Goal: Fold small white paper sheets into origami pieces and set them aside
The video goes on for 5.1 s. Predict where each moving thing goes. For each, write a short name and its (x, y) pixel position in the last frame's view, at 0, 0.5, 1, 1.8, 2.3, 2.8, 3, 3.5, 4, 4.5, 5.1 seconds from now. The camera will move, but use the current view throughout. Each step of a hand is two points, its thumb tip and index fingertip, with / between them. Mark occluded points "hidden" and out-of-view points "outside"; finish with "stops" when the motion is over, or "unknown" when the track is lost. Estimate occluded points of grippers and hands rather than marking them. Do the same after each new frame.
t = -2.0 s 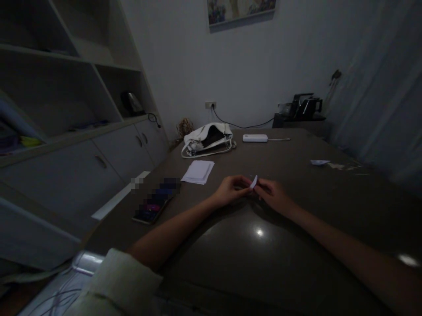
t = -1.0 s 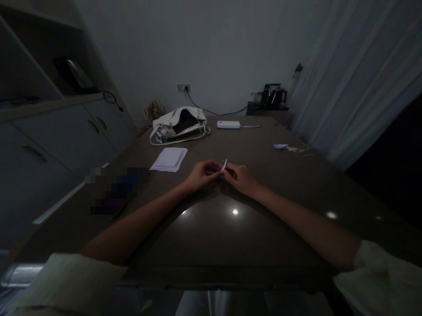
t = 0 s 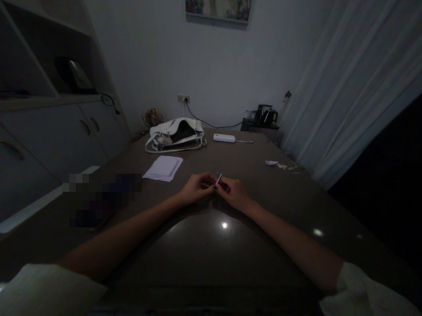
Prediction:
small white origami piece: (218, 179) (220, 179) (220, 180) (219, 179) (219, 181) (219, 182) (219, 184) (218, 188) (219, 187) (219, 184) (222, 176)
left hand: (217, 187)/(218, 183) (217, 189)/(220, 185) (218, 188)/(220, 184) (214, 183)/(219, 179) (217, 181)/(219, 183) (216, 185)/(218, 181) (217, 188)/(220, 183) (217, 190)/(220, 188) (217, 187)/(222, 187) (217, 186)/(219, 183) (226, 178)/(228, 175)
right hand: (216, 186)/(216, 187) (216, 187)/(218, 189) (218, 186)/(218, 188) (220, 182)/(220, 183) (220, 183)/(221, 183) (219, 183)/(221, 184) (219, 185)/(220, 185) (219, 190)/(219, 187) (219, 188)/(224, 186) (223, 183)/(222, 184) (223, 175)/(225, 179)

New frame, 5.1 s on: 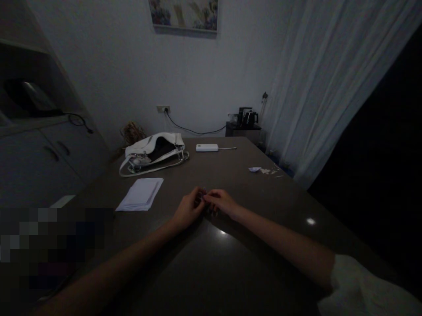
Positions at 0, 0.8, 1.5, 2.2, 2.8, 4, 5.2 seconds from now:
small white origami piece: (202, 198) (216, 182) (216, 183) (216, 183) (221, 192) (257, 173) (256, 173)
left hand: (207, 201)/(208, 197) (217, 184)/(217, 182) (216, 184)/(218, 184) (217, 187)/(218, 184) (216, 190)/(221, 191) (216, 197)/(223, 199) (216, 198)/(223, 199)
right hand: (203, 197)/(206, 200) (216, 182)/(217, 187) (219, 180)/(219, 185) (218, 180)/(219, 186) (222, 188)/(223, 190) (262, 170)/(263, 173) (258, 173)/(261, 174)

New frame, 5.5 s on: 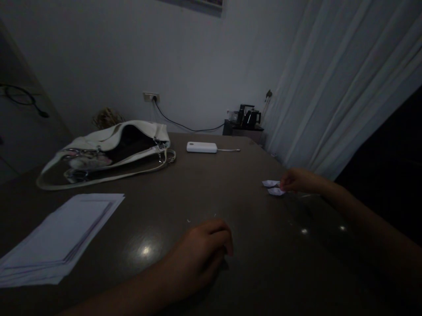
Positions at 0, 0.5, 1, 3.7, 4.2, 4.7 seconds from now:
small white paper sheet: (65, 232) (65, 232) (65, 232) outside outside (120, 186)
right hand: (281, 189)/(282, 191) (281, 188)/(281, 189) (282, 187)/(281, 190) (72, 257)/(61, 258) (69, 249)/(69, 253) (145, 169)/(147, 168)

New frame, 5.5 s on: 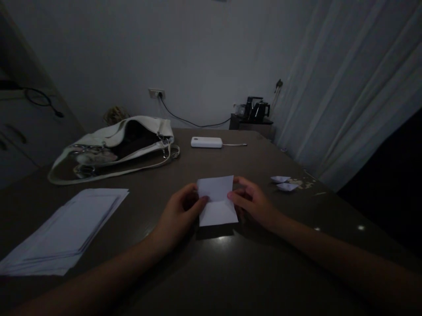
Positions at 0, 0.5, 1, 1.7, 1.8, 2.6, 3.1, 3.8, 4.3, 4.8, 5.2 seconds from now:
small white paper sheet: (216, 201) (218, 205) (216, 212) (215, 214) (215, 216) (213, 212) (214, 215) (217, 219) (216, 218) (216, 219) (214, 225)
left hand: (211, 198)/(211, 194) (201, 196)/(212, 200) (216, 201)/(219, 201) (215, 206)/(218, 204) (215, 206)/(218, 204) (206, 200)/(215, 199) (208, 199)/(215, 199) (212, 203)/(214, 208) (212, 204)/(213, 209) stops
right hand: (228, 194)/(226, 187) (232, 197)/(226, 201) (230, 203)/(223, 207) (222, 200)/(219, 204) (222, 200)/(219, 205) (216, 197)/(222, 210) (216, 200)/(218, 208) (215, 203)/(216, 206) (216, 202)/(217, 206) (217, 199)/(220, 205) (216, 204)/(220, 211)

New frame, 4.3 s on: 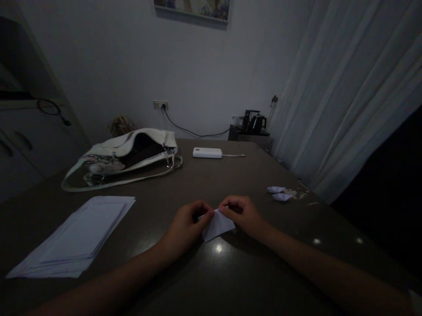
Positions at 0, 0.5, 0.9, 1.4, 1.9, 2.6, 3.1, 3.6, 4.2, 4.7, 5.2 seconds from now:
small white paper sheet: (218, 225) (217, 225) (217, 231) (215, 235) (215, 241) (223, 230) (227, 219) (226, 213) (226, 211) (218, 227) (217, 223)
left hand: (215, 211)/(215, 217) (213, 211)/(213, 217) (215, 212)/(215, 218) (216, 212)/(215, 218) (217, 216)/(216, 222) (217, 217)/(215, 223) (215, 212)/(212, 219) (211, 206)/(209, 214) (208, 200)/(207, 206) (216, 212)/(214, 217) (214, 209)/(212, 215)
right hand: (218, 209)/(219, 213) (219, 206)/(221, 213) (218, 211)/(221, 219) (219, 207)/(220, 217) (217, 216)/(219, 219) (223, 205)/(227, 210) (229, 197)/(232, 201) (230, 194)/(233, 198) (231, 193)/(233, 198) (218, 210)/(219, 211) (226, 195)/(228, 200)

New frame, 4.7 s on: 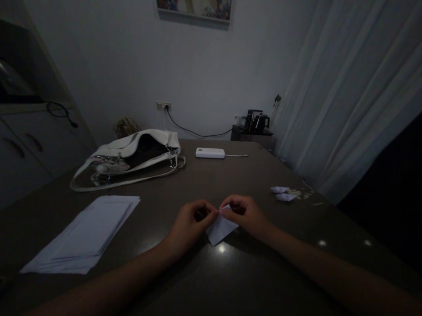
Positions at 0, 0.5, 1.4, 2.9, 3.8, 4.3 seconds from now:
small white paper sheet: (222, 226) (220, 222) (228, 214) (230, 221) (225, 221) (221, 220)
left hand: (219, 212)/(217, 216) (217, 209)/(215, 214) (217, 209)/(212, 216) (223, 213)/(226, 221) (223, 213)/(222, 214) (219, 208)/(217, 211)
right hand: (221, 210)/(222, 211) (229, 195)/(231, 200) (231, 196)/(233, 199) (223, 204)/(225, 207) (223, 202)/(224, 205) (223, 205)/(221, 206)

